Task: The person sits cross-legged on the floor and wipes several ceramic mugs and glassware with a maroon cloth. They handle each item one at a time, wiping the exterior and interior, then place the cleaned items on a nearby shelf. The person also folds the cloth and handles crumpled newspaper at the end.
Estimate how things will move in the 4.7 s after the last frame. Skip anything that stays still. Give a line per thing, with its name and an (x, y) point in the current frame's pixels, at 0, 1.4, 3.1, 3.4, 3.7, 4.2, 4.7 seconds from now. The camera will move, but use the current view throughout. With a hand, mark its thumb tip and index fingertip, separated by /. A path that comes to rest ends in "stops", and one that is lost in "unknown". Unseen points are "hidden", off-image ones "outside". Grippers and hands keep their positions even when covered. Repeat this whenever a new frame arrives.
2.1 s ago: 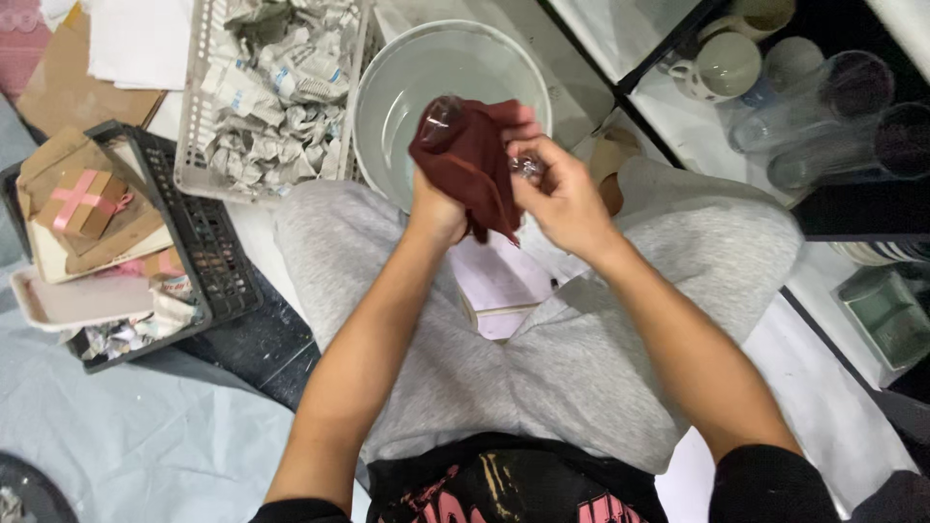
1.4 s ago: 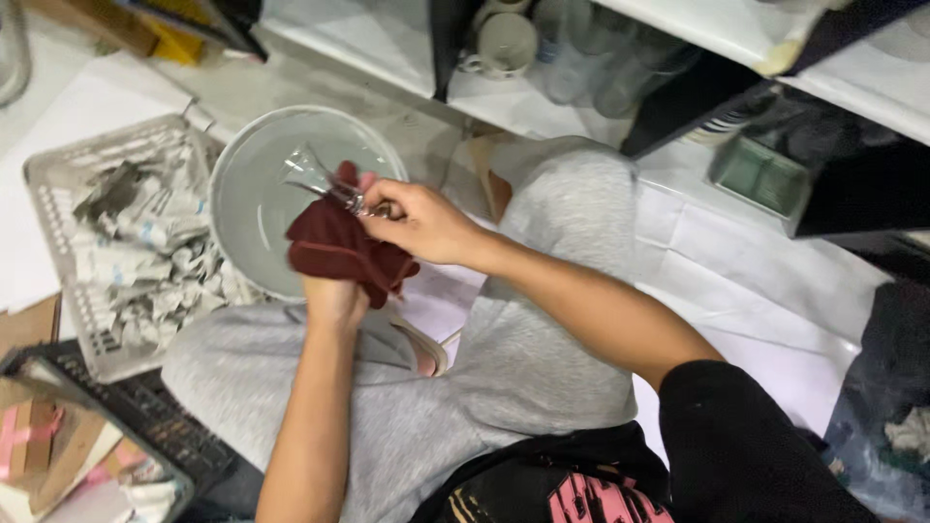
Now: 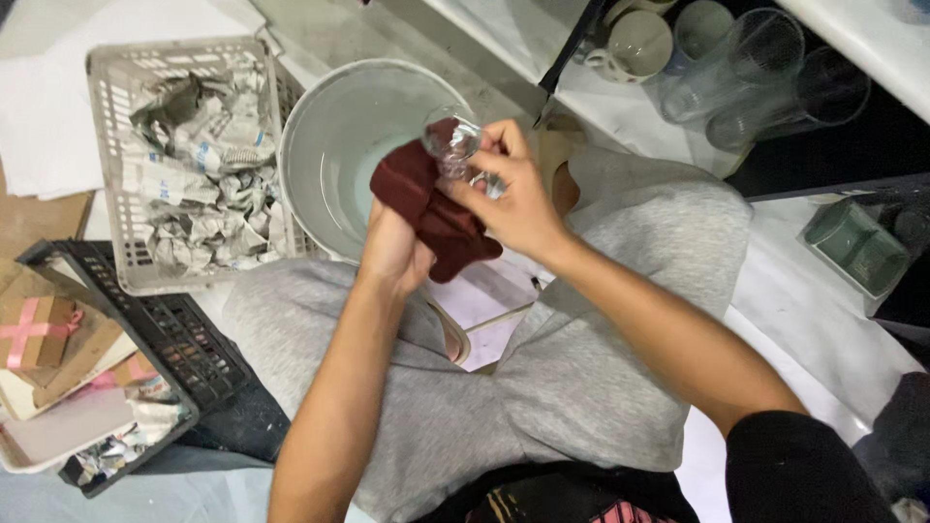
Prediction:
maroon cloth: (432, 211) (387, 142) (372, 182) (362, 176) (365, 199) (373, 202) (386, 204)
small clear stemmed glass: (462, 153) outside outside stops
small clear stemmed glass: hidden hidden hidden outside (369, 156) (331, 171) (330, 187)
left hand: (413, 156)/(436, 136) (394, 119)/(401, 101) (392, 203)/(385, 126) (330, 168)/(358, 130) (365, 172)/(395, 141) (355, 174)/(375, 169) (365, 170)/(395, 169)
right hand: (442, 192)/(446, 167) (504, 10)/(529, 3) unknown

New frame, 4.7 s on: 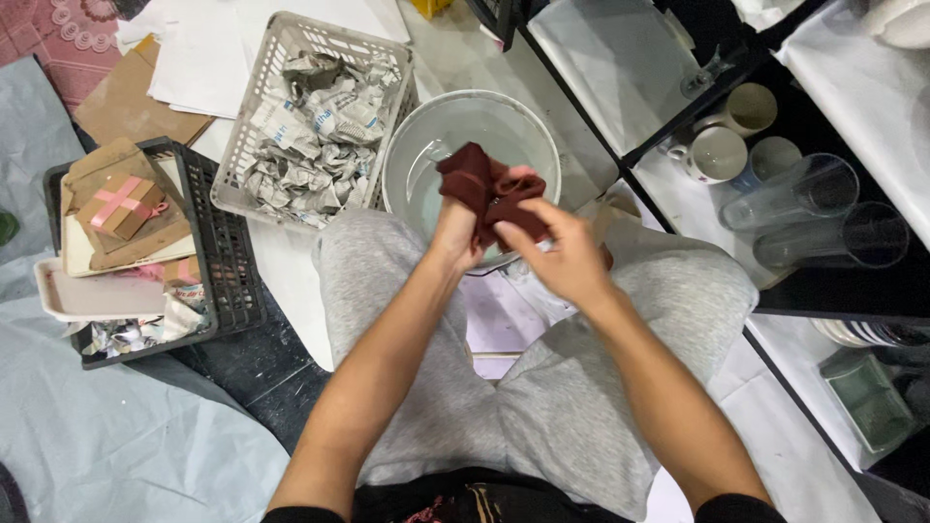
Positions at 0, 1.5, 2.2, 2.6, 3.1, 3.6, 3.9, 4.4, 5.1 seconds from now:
maroon cloth: (490, 192) (505, 197) (504, 201) (505, 201) (507, 201) (493, 195) (485, 188) (490, 189) (501, 223)
small clear stemmed glass: (448, 166) (492, 148) (467, 160) (484, 155) (485, 158) (510, 188) (529, 188) (542, 176) (553, 198)
left hand: (481, 163)/(502, 172) (518, 185)/(522, 167) (509, 182)/(525, 177) (506, 176)/(539, 164) (516, 177)/(543, 157) (490, 161)/(525, 148) (482, 159)/(499, 141) (480, 156)/(509, 138) (487, 173)/(538, 182)
right hand: (503, 229)/(511, 211) (525, 218)/(535, 194) (509, 223)/(518, 198) (513, 220)/(537, 179) (515, 220)/(537, 186) (523, 224)/(548, 197) (541, 219)/(565, 190) (577, 200)/(584, 173) (599, 194)/(601, 181)

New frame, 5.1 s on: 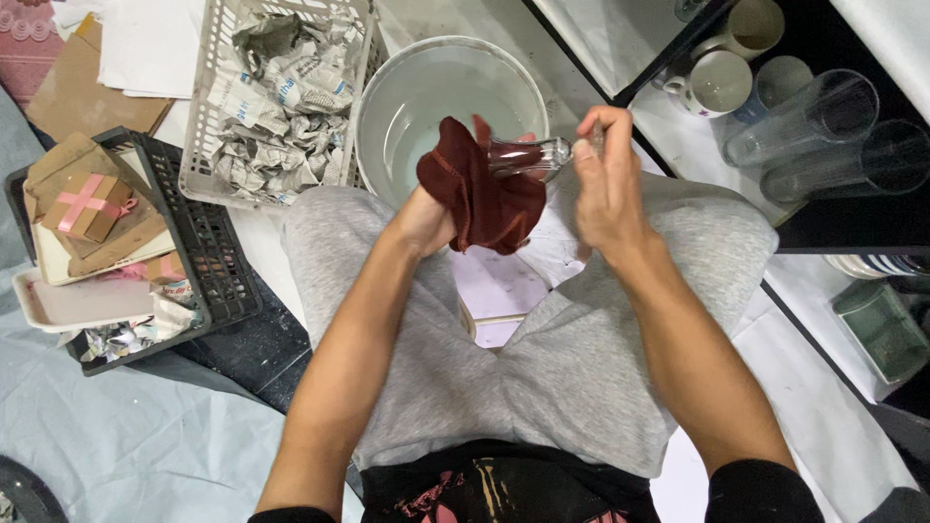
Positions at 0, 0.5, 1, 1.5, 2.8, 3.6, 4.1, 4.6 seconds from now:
maroon cloth: (480, 189) (483, 221) (481, 216) (496, 204) (501, 214) (470, 168) (414, 102) (369, 92)
small clear stemmed glass: (535, 154) (534, 181) (537, 181) (543, 178) (549, 181) (526, 197) (570, 105) (616, 14)
left hand: (456, 134)/(517, 137) (490, 171)/(536, 177) (501, 174)/(538, 185) (510, 227)/(528, 183) (512, 216)/(532, 177) (493, 179)/(498, 168) (393, 81)/(400, 55) (362, 38)/(399, 7)
right hand: (585, 143)/(588, 128) (573, 163)/(577, 146) (574, 161)/(575, 150) (577, 151)/(572, 157) (549, 177)/(586, 159) (518, 208)/(510, 176) (559, 136)/(558, 118) (599, 9)/(618, 3)

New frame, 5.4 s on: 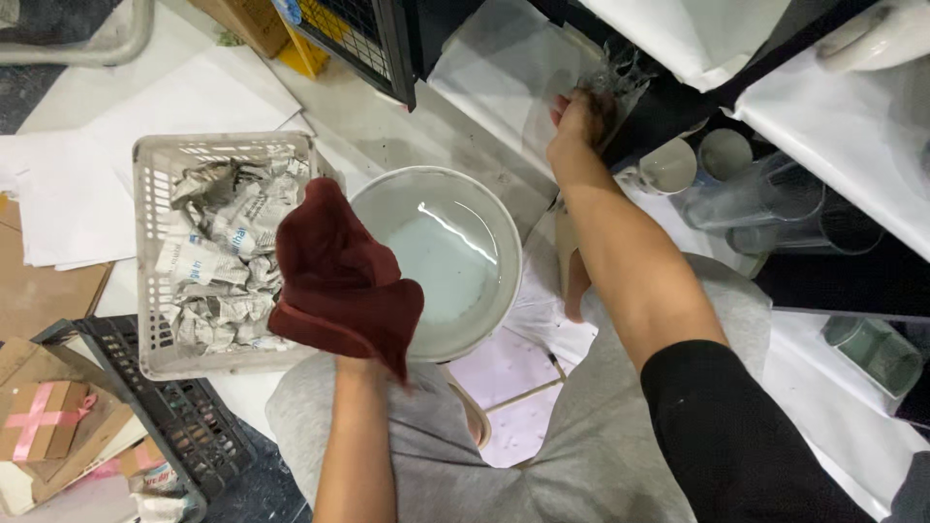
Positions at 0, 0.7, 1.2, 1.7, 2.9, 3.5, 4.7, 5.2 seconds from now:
maroon cloth: (343, 279) (369, 282) (387, 287) (415, 281) (519, 355) (490, 310) (454, 286) (442, 355)
small clear stemmed glass: (596, 80) (596, 114) (598, 208) (598, 208) hidden hidden hidden hidden
teal mug: hidden hidden hidden (548, 155) (496, 303) (498, 285) (526, 244) (486, 298)
left hand: (381, 261)/(341, 220) (402, 296)/(357, 258) (415, 302)/(400, 272) (404, 287)/(418, 258) (460, 278)/(507, 285) (510, 305)/(486, 276) (461, 311)/(475, 291) (402, 328)/(443, 308)

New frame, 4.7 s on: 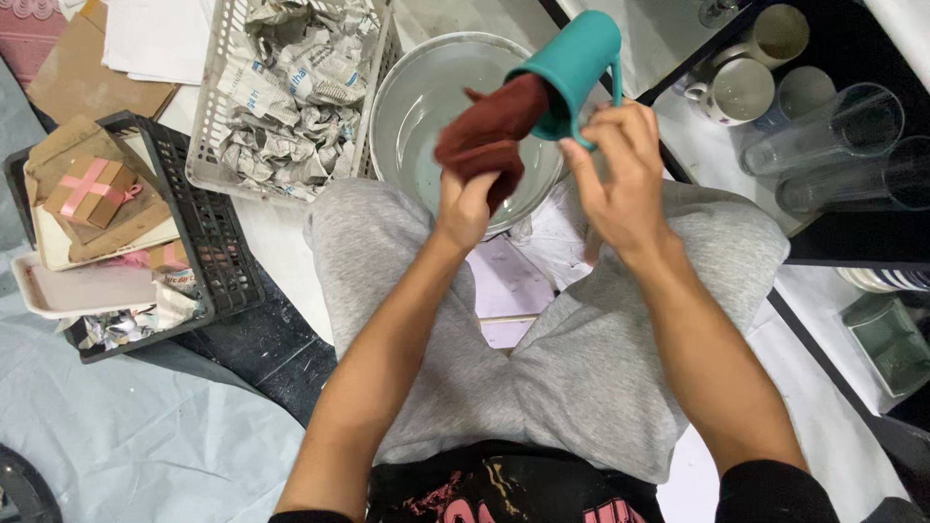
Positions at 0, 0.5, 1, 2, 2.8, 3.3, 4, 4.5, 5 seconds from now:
maroon cloth: (488, 134) (461, 176) (464, 173) (467, 150) (479, 166) (475, 175) (484, 181) (496, 177) (518, 222)
teal mug: (570, 73) (517, 122) (505, 121) (522, 169) (532, 165) (529, 175) (518, 138) (544, 172) (544, 165)
left hand: (488, 160)/(506, 147) (431, 138)/(474, 123) (481, 117)/(499, 120) (531, 199)/(523, 175) (538, 204)/(530, 172) (520, 188)/(528, 150) (525, 172)/(524, 146) (561, 217)/(554, 190) (566, 223)/(565, 190)
right hand: (562, 147)/(578, 139) (505, 202)/(518, 191) (506, 208)/(512, 184) (528, 213)/(547, 147) (555, 172)/(558, 130) (575, 148)/(557, 155) (554, 152)/(566, 102) (564, 119)/(560, 155) (561, 137)/(557, 124)

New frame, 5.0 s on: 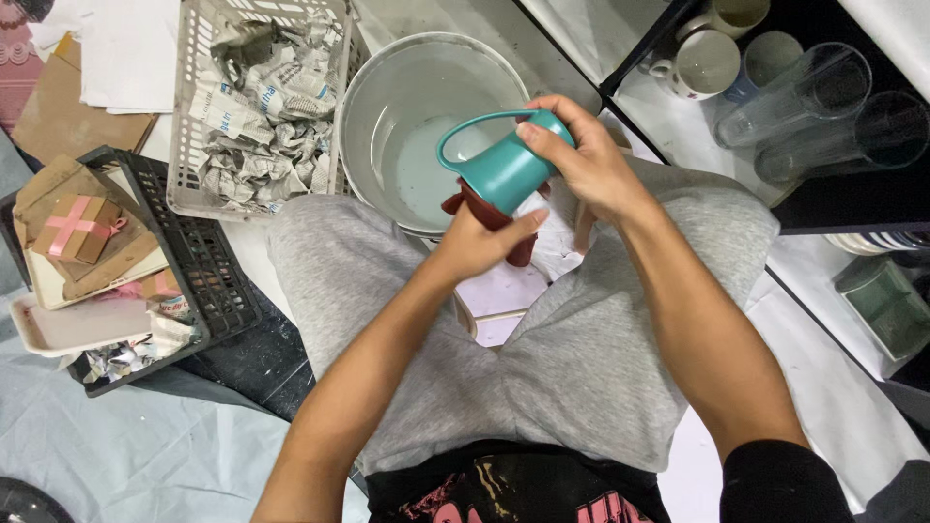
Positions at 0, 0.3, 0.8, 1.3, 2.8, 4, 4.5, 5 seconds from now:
maroon cloth: (494, 222) (470, 192) (462, 184) (350, 83) (366, 94) (384, 141) (321, 180) (402, 167)
teal mug: (514, 163) (521, 164) (518, 157) outside outside stops
left hand: (542, 219)/(539, 186) (523, 211)/(516, 165) (509, 176)/(498, 145) (274, 94)/(316, 47) (379, 165)/(356, 90) (311, 125)/(364, 85) (328, 148)/(406, 108) (416, 129)/(412, 98)
right hand: (526, 134)/(524, 120) (535, 188)/(533, 149) (540, 80)/(565, 134) outside (422, 145)/(426, 111) unknown

